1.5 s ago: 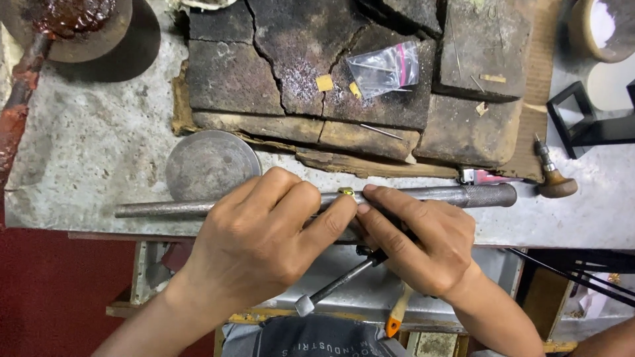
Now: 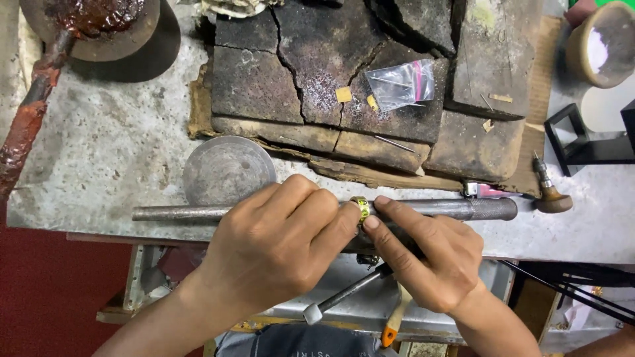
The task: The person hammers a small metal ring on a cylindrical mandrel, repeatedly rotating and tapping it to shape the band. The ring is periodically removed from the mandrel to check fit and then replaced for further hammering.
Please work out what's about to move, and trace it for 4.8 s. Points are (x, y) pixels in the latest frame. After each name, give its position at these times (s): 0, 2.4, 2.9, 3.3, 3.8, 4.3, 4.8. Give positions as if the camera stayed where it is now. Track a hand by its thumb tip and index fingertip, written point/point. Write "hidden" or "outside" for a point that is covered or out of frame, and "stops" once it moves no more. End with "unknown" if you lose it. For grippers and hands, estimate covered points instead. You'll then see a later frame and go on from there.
tapered steel mandrel: (339, 210) (380, 239) (380, 239) (380, 239) (354, 228) (355, 217) (351, 216)
small black-handled hammer: (369, 279) hidden hidden hidden (398, 298) (376, 289) (373, 290)
left hand: (345, 203)/(347, 210) outside outside outside (329, 235)/(352, 227) (341, 228)/(356, 220) (341, 223)/(361, 220)

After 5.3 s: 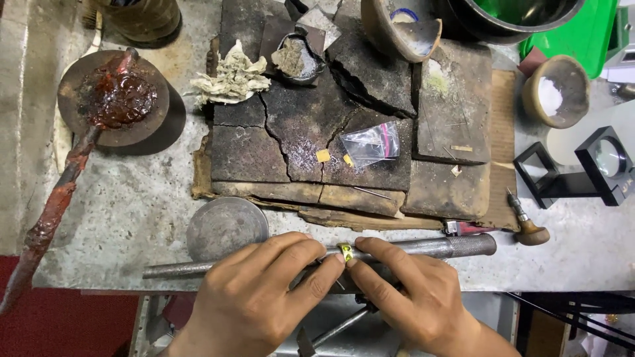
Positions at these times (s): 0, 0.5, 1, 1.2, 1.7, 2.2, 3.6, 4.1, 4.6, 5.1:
gold ring: (346, 253) (345, 252) (346, 251) (345, 253) (344, 248) (342, 245) (341, 253) (334, 258) (330, 256) (329, 255)
tapered steel mandrel: (330, 254) (330, 255) (326, 253) (326, 252) (340, 260) (347, 268) (329, 267) (285, 274) (274, 271) (279, 271)
small black-handled hammer: (354, 318) (355, 318) (354, 315) (364, 313) (424, 301) (482, 317) (481, 314) (355, 270) stops
small steel punch: (340, 286) (340, 284) (338, 281) hidden hidden hidden hidden (315, 295) stops
left hand: (323, 264)/(337, 260) (324, 266)/(336, 260) (320, 264)/(335, 254) (320, 268)/(332, 259) (347, 276)/(355, 269) (351, 264)/(358, 276) (322, 278)/(327, 273) (302, 277)/(308, 279) stops
right hand: (364, 290)/(355, 261) (361, 280)/(355, 263) (362, 277)/(357, 263) (368, 274)/(364, 257) (414, 260)/(427, 256) (469, 267)/(490, 266) (504, 323)/(477, 303) (346, 286)/(368, 294) (344, 284)/(363, 285) (347, 283)/(366, 288)

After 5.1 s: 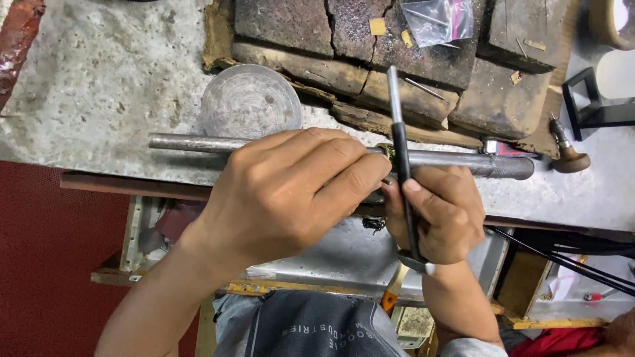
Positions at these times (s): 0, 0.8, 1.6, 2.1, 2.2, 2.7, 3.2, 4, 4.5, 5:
gold ring: (386, 152) (395, 153) (399, 154) (402, 153) (401, 151) (409, 151) hidden hidden hidden (413, 159)
tapered steel mandrel: (342, 154) (353, 152) (359, 150) (364, 151) (365, 151) (384, 151) (383, 154) (385, 151) stops
small black-handled hammer: (404, 172) (412, 169) (407, 174) (428, 183) (449, 184) (559, 203) (548, 214) (534, 228) (522, 224) (470, 193)
small steel punch: (386, 182) hidden hidden (390, 183) (390, 184) hidden hidden hidden (424, 138) (424, 135)
left hand: (374, 155)/(373, 163) (384, 171)/(380, 170) (383, 167)/(377, 168) (380, 165)/(383, 167) (376, 166)/(388, 165) (388, 167)/(411, 166) (410, 149)/(421, 156) (416, 137)/(429, 144) (414, 135)/(429, 134) (413, 136)/(432, 126)
right hand: (393, 191)/(418, 195) (395, 189)/(421, 193) (392, 189)/(418, 191) (411, 204)/(443, 205) (433, 210)/(462, 211) (534, 209)/(568, 239) (594, 276)/(567, 247) (534, 227)/(541, 215) (521, 224)/(529, 209) (479, 203)/(479, 184)

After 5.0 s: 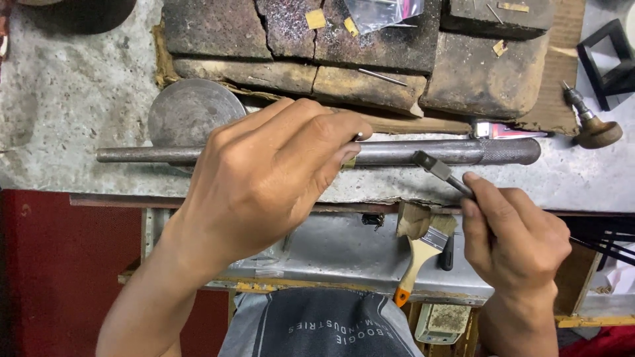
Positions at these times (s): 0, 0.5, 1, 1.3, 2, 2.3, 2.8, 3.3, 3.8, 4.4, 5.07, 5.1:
gold ring: (349, 163) (348, 163) (348, 161) (344, 151) (351, 145) (358, 147) (363, 148) (366, 144) (368, 143) (364, 142) stops
tapered steel mandrel: (321, 154) (321, 153) (320, 154) (313, 154) (332, 157) (336, 156) (341, 155) (344, 150) (341, 154) (338, 155) stops
small black-handled hammer: (461, 186) (454, 189) (405, 238) (361, 223) (375, 230) (369, 226) (364, 233) (366, 225) (375, 221) (384, 216) stops
small steel punch: (358, 136) (358, 145) (349, 140) (336, 134) hidden hidden hidden hidden hidden hidden hidden hidden
left hand: (350, 138)/(362, 127) (351, 139)/(363, 132) (334, 139)/(355, 131) (329, 139)/(347, 125) (352, 178)/(340, 115) (355, 161)/(345, 130) (361, 163)/(355, 131) (362, 164)/(356, 130) (363, 164)/(355, 131) stops
right hand: (473, 196)/(472, 176) (468, 197)/(467, 179) (381, 211)/(398, 197) (348, 183)/(357, 156) (368, 185)/(382, 163) (380, 183)/(379, 165) (383, 193)/(371, 177) (386, 187)/(374, 167) (388, 183)/(373, 162) (394, 167)/(373, 156) (403, 175)/(368, 158) (406, 176)/(368, 159)

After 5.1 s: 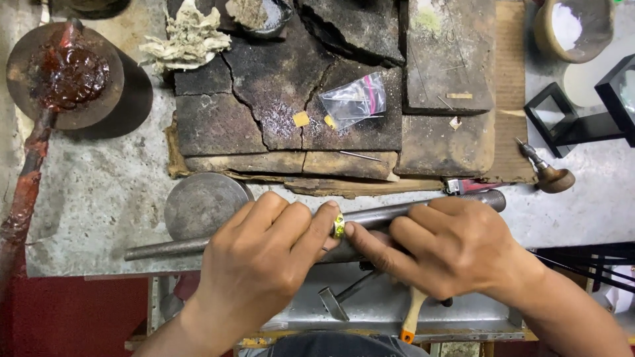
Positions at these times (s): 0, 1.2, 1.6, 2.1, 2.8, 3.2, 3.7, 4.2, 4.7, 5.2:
gold ring: (338, 225) (340, 226) (341, 225) (338, 223) (339, 224) (340, 229) (345, 237) (350, 245) hidden hidden
tapered steel mandrel: (320, 227) (321, 225) (322, 224) (320, 223) (321, 223) (325, 224) (334, 234) (343, 236) (341, 234) (338, 234)
small black-handled hammer: (365, 279) (370, 278) (371, 278) (367, 277) (367, 274) (405, 264) (456, 271) (466, 273) (464, 272) (470, 271)
small steel punch: hidden (326, 245) (325, 244) (325, 243) (323, 241) (333, 240) (346, 240) (341, 243) (364, 242) (368, 238)
left hand: (341, 235)/(332, 203) (346, 233)/(328, 207) (345, 230)/(329, 206) (342, 227)/(327, 203) (343, 235)/(325, 208) (298, 242)/(311, 232) (355, 240)/(356, 231) (350, 244)/(351, 235) (363, 234)/(359, 238) (350, 222)/(354, 239)
right hand: (384, 240)/(350, 227) (389, 223)/(351, 219) (390, 226)/(352, 222) (389, 227)/(351, 219) (384, 227)/(348, 218) (400, 218)/(393, 207) (440, 237)/(447, 218) (452, 241)/(460, 225) (449, 244)/(455, 226) (447, 255)/(458, 235)

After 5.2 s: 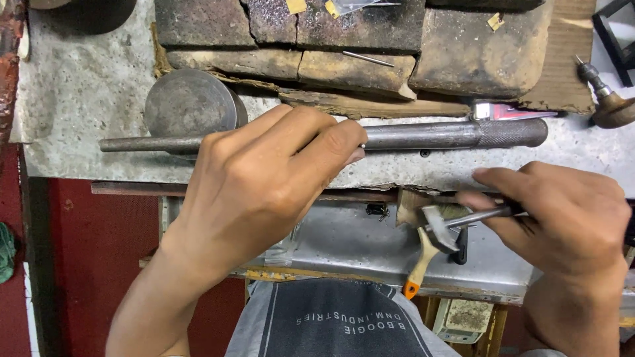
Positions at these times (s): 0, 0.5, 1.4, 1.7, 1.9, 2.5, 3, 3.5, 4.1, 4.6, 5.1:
gold ring: hidden hidden hidden hidden hidden hidden hidden (330, 131) (325, 125) (324, 124) (317, 113)
tapered steel mandrel: (326, 139) (323, 139) (321, 142) (320, 140) (321, 140) (319, 140) (322, 139) (320, 137) (305, 132) (303, 132) (309, 131)
small black-handled hammer: (488, 213) (464, 192) (464, 214) (481, 198) (471, 199) (452, 192) (522, 226) (351, 217) (347, 210) (346, 209) (362, 199)
small steel punch: (362, 146) (363, 148) (360, 154) (356, 154) (357, 155) (342, 146) (328, 138) (324, 146) (319, 155) (318, 153) (313, 144)
left hand: (342, 127)/(343, 145) (333, 125)/(345, 146) (337, 130)/(347, 142) (323, 120)/(341, 149) (310, 118)/(340, 150) (301, 124)/(345, 144) (339, 140)/(337, 135) (316, 144)/(320, 136) (305, 142)/(318, 137) (307, 141)/(318, 133) (302, 135)/(317, 129)
right hand: (464, 195)/(481, 172) (477, 201)/(484, 158) (482, 228)/(485, 185) (502, 209)/(510, 169) (496, 211)/(501, 177) (476, 216)/(483, 172) (509, 180)/(497, 218) (375, 161)/(353, 148) (364, 153)/(342, 134) (360, 156)/(340, 136) (363, 148)/(365, 117)

